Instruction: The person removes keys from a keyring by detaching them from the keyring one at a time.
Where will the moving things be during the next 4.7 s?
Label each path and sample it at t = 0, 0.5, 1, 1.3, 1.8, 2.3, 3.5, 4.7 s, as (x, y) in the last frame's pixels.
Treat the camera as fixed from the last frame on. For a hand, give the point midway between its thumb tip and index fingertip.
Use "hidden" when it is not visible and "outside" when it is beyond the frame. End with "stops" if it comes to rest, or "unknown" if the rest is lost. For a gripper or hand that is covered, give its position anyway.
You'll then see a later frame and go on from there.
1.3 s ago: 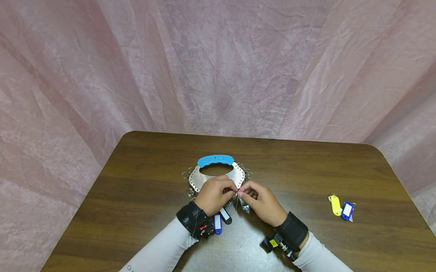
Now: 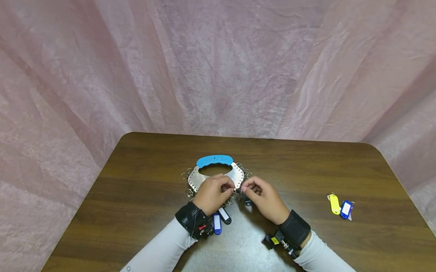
silver key with black tag: (247, 200) (250, 196) (263, 192) (274, 191) (295, 197) (312, 201) (325, 208) (327, 209)
right hand: (241, 188) (245, 183) (258, 182) (271, 183) (292, 187) (308, 192) (325, 198) (323, 200)

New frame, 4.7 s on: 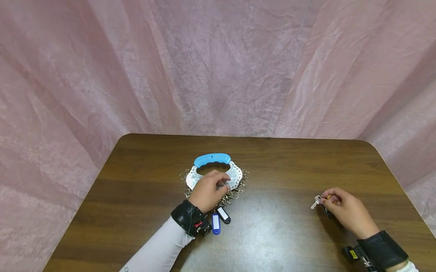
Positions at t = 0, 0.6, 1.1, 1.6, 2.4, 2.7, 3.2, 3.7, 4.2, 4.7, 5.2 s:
black key tag with white label: (224, 215) (224, 215) (224, 215) (224, 215) (224, 215) (223, 214) (223, 214) (224, 212) (224, 209) (226, 205) (226, 200)
left hand: (228, 182) (219, 187) (215, 192) (212, 197) stops
right hand: (319, 197) (302, 199) (277, 204) (251, 210) (226, 214) (223, 215) (223, 215) (225, 213) (225, 209) (227, 205) (228, 201)

